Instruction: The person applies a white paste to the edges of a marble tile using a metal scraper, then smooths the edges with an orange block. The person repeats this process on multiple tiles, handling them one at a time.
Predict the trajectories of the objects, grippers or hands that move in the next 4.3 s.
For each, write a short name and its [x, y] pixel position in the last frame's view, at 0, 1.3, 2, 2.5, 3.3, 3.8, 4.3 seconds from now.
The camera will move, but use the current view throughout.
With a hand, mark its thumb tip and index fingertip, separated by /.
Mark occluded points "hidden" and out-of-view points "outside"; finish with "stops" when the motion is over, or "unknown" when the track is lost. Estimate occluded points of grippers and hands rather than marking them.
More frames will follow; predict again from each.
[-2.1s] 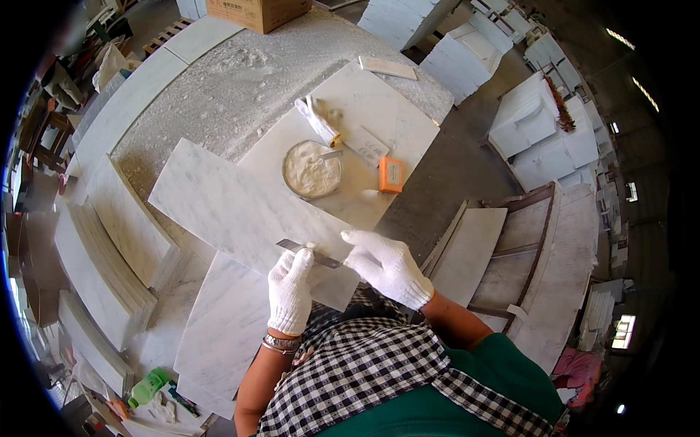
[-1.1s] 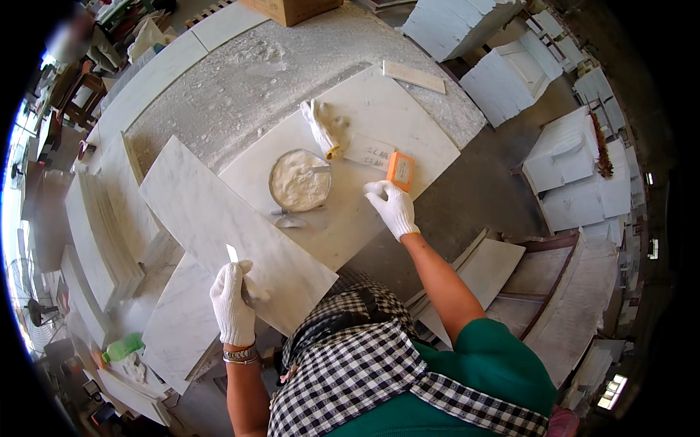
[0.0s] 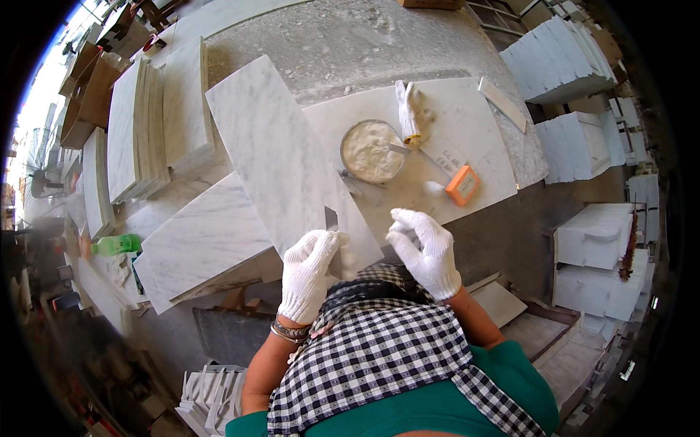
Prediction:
dark metal scraper blade: [334, 233] [318, 223] [324, 222] [329, 230] [318, 221] stops
thin metal scraper blade: [398, 149] [398, 149] [405, 145] [324, 199] [307, 239] [309, 226] [317, 223]
left hand: [332, 235]/[346, 238] [329, 230]/[337, 227] [328, 246]/[334, 235] [326, 249]/[333, 251] [316, 248]/[324, 256] [316, 246]/[324, 255] [310, 245]/[323, 245]
right hand: [388, 237]/[395, 211] [346, 246]/[342, 205] [416, 155]/[413, 141] [346, 202]/[342, 195] [339, 241]/[324, 232] [334, 235]/[334, 233] [344, 224]/[335, 218]

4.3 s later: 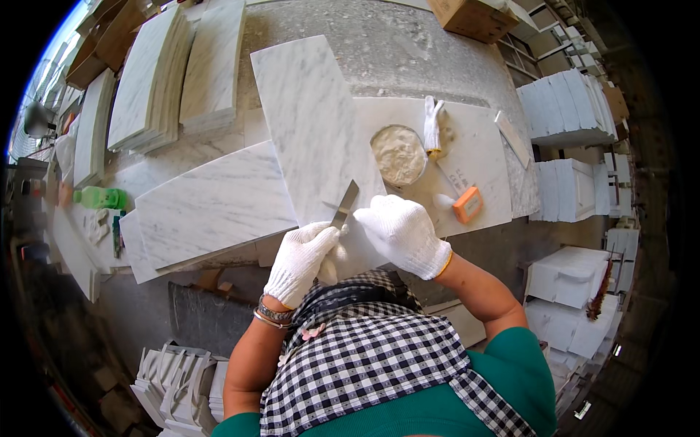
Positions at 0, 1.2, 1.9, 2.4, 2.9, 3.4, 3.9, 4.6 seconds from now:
dark metal scraper blade: [343, 209] [346, 209] [349, 220] [344, 214] [354, 214] [354, 208] [409, 202] [366, 234]
thin metal scraper blade: [345, 211] [367, 164] [372, 194] [349, 205] [412, 156] hidden hidden [418, 163]
left hand: [335, 232]/[344, 235] [334, 237]/[341, 239] [313, 224]/[348, 234] [333, 235]/[347, 239] [348, 226]/[362, 232] [351, 218]/[365, 230] [385, 217]/[399, 245] [367, 239]/[370, 237]
right hand: [372, 217]/[365, 209] [384, 182]/[382, 170] [379, 202]/[377, 194] [369, 223]/[365, 213] [433, 167]/[426, 156] [425, 144]/[425, 130] [405, 219]/[384, 208] [386, 263]/[389, 225]

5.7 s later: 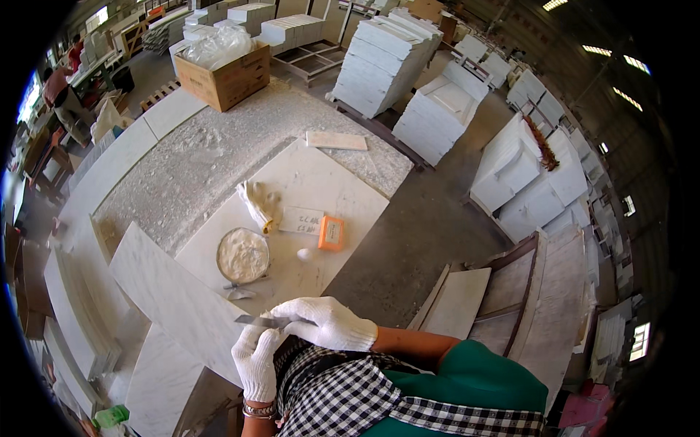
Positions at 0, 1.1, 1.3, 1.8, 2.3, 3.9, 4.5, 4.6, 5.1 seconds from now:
dark metal scraper blade: [262, 321] [218, 293] [217, 297] [217, 298] [216, 299] [221, 302] [238, 318] [221, 308] [246, 325]
left hand: [272, 330]/[273, 329] [171, 286]/[146, 279] stops
right hand: [287, 328]/[274, 311] [232, 286]/[220, 279] [230, 291]/[218, 284] [231, 292]/[219, 285] [230, 291]/[218, 286] [239, 291]/[223, 294] [253, 296]/[233, 304] [237, 293]/[221, 298] [263, 304]/[244, 314]

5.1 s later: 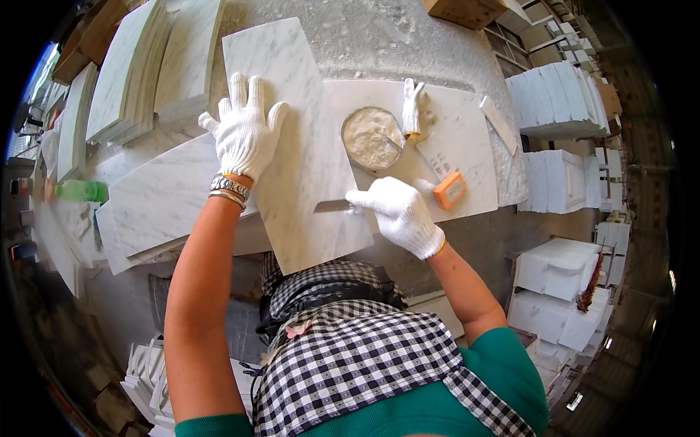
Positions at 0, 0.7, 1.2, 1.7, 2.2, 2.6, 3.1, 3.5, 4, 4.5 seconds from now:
dark metal scraper blade: [340, 205] [406, 234] [429, 219] [429, 231] [422, 234] [426, 230] [438, 210] [360, 162] [337, 170] [332, 158]
left hand: [282, 102]/[255, 76] [310, 134]/[286, 99] [416, 277]/[428, 236] [430, 254]/[419, 250] [429, 247]/[425, 239] [430, 244]/[426, 234] [388, 323]/[405, 303] [282, 119]/[263, 86] [287, 120]/[266, 85] [290, 118]/[270, 84]
right hand: [375, 200]/[350, 194] [429, 244]/[425, 226] [441, 243]/[451, 222] [442, 254]/[452, 231] [444, 258]/[458, 232] [425, 257]/[443, 227] [434, 230]/[434, 211] [383, 176]/[377, 162] [362, 171]/[350, 158] [358, 166]/[348, 155]

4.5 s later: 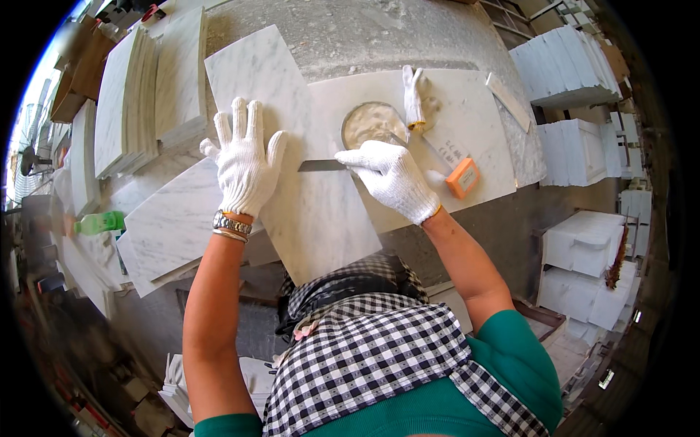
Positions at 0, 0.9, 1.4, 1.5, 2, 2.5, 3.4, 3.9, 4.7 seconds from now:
dark metal scraper blade: [326, 166] [349, 159] [322, 144] [319, 160] [316, 162] [317, 159] [319, 174] [398, 221] [415, 239]
left hand: [280, 132]/[254, 102] [253, 126]/[216, 109] [291, 115]/[272, 83] stops
right hand: [354, 169]/[342, 160] [361, 181]/[349, 173] [335, 159]/[323, 149] [337, 171]/[327, 163] [336, 172]/[326, 163] [336, 171]/[329, 165] [341, 186]/[332, 176] [408, 228]/[401, 219] [424, 261]/[436, 228]

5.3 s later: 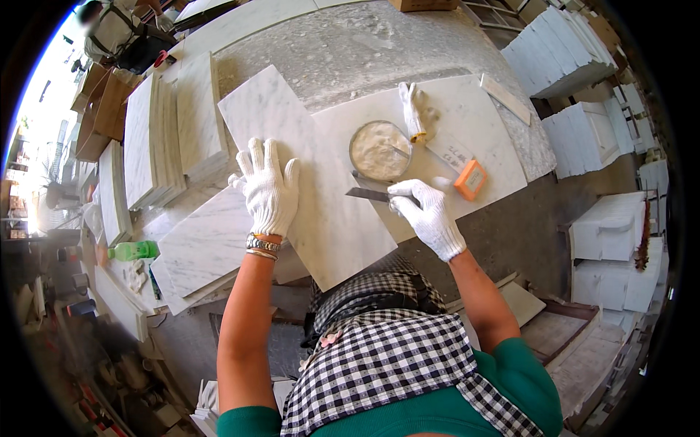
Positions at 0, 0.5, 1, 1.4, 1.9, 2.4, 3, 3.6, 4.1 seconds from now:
dark metal scraper blade: [372, 194] [355, 214] [336, 167] [333, 180] [394, 258] [403, 236] [416, 204] [385, 233] [414, 184]
small white glue bottle: [443, 184] [443, 184] [443, 184] [443, 184] [443, 184] [443, 184] [439, 199] [399, 212] [298, 209]
left hand: [293, 159]/[270, 137] [288, 162]/[268, 140] [283, 166]/[265, 140] [278, 167]/[260, 145] [283, 165]/[266, 141] [286, 161]/[267, 137] [418, 240]/[393, 176] [394, 233]/[386, 189] [308, 210]/[298, 194]
right hand: [394, 198]/[390, 190] [379, 205]/[367, 202] [355, 179]/[343, 172] [349, 189]/[339, 180] [405, 257]/[395, 249] [434, 198]/[436, 193] [432, 221]/[430, 214] [409, 238]/[408, 231] [422, 188]/[422, 172]

